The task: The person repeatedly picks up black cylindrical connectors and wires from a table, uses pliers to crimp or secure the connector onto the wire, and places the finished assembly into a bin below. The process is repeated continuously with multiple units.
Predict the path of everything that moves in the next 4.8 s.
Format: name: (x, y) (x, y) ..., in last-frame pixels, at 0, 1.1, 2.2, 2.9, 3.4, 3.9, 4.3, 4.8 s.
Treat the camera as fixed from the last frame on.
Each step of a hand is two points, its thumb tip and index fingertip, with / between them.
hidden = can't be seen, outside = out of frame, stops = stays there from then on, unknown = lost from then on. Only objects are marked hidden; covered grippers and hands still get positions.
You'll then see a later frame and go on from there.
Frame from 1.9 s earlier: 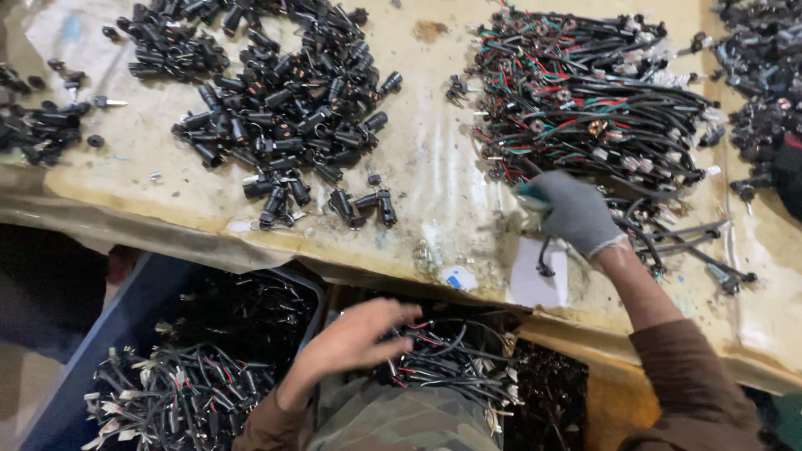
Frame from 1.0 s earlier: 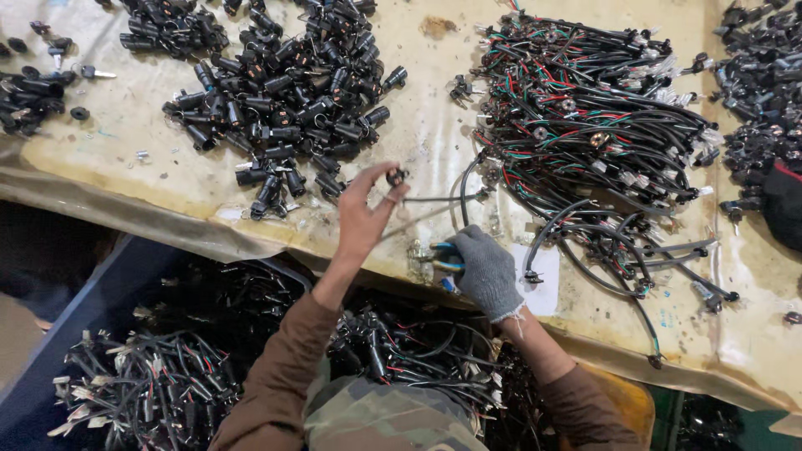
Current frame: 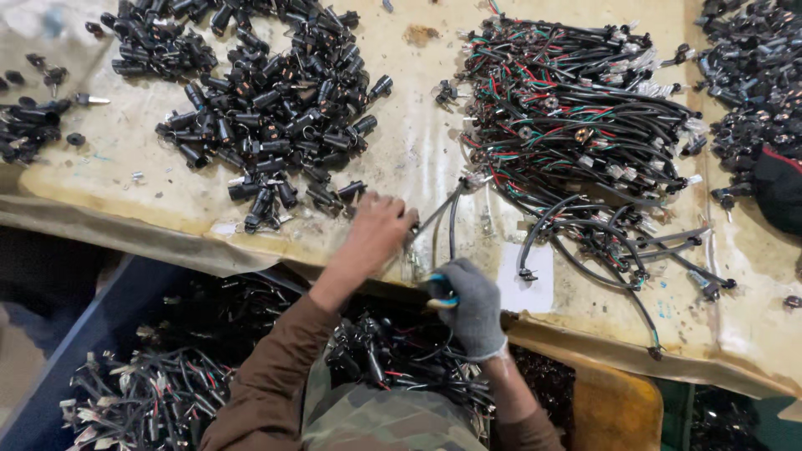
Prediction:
blue-handled pliers: (440, 291) (517, 344) (553, 366) (472, 175) (463, 184) (502, 218) (444, 330) (459, 322)
black sleeved wire: (452, 228) (482, 266) (446, 301) hidden hidden hidden hidden hidden
black sleeved wire: (436, 213) (423, 218) (423, 218) (417, 219) (431, 246) (461, 277) (442, 274) (442, 272)
black cylindrical connector: hidden (430, 303) (447, 379) hidden hidden hidden hidden hidden
left hand: (404, 226)/(409, 213) (439, 325)/(444, 307) (460, 403)/(451, 378) (392, 396)/(412, 364) (387, 394)/(411, 365) (404, 388)/(421, 348) (411, 321)/(419, 295) (429, 309)/(418, 298)
right hand: (431, 288)/(437, 278) (470, 319)/(481, 312) (543, 371)/(516, 376) (452, 186)/(484, 188) (450, 195)/(473, 195) (474, 223)/(474, 218) (430, 325)/(425, 292) (429, 317)/(428, 296)

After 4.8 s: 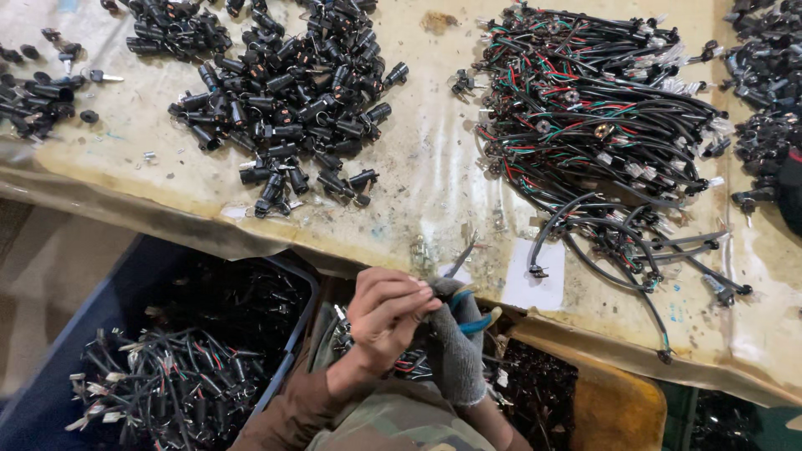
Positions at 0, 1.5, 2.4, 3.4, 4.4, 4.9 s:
blue-handled pliers: (471, 314) (468, 245) (470, 316) (546, 348) (498, 394) (484, 383)
black sleeved wire: (457, 263) (533, 197) (479, 253) (484, 286) hidden hidden
black cylindrical connector: (362, 179) (403, 267) (428, 319) (448, 376) hidden hidden
bundle of wired connector assemblies: (411, 358) (411, 358) (411, 358) (411, 358) (457, 346) (471, 343)
left hand: (442, 299)/(432, 288) (402, 255)/(410, 262) (442, 339)/(440, 319) (467, 390)/(467, 371) (445, 375)/(472, 300) (444, 377)/(469, 306)
right hand: (441, 307)/(441, 286) (463, 249)/(470, 241) (441, 325)/(455, 308) (535, 343)/(508, 356) (476, 405)/(494, 396) (465, 394)/(488, 361)

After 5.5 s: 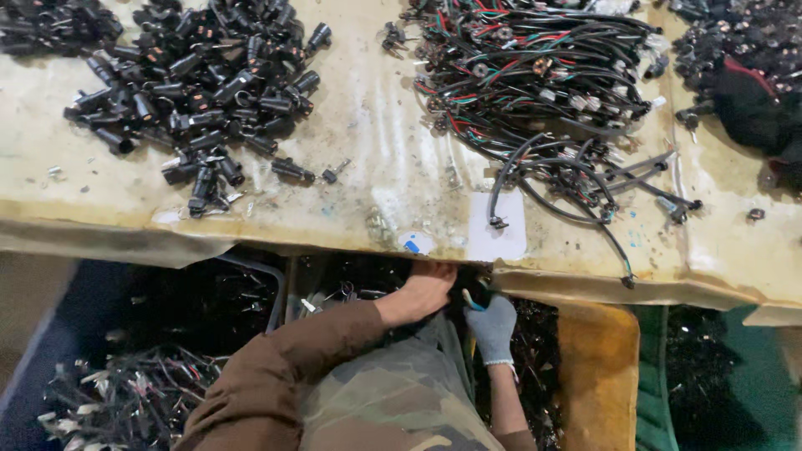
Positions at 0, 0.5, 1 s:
blue-handled pliers: (475, 297) (482, 341) hidden
bundle of wired connector assemblies: (420, 291) (382, 312) (296, 351)
left hand: (447, 295)/(454, 259) (426, 300)/(430, 290) (319, 327)/(297, 299)
right hand: (465, 301)/(483, 304) (460, 329)/(470, 329) (467, 321)/(475, 320)

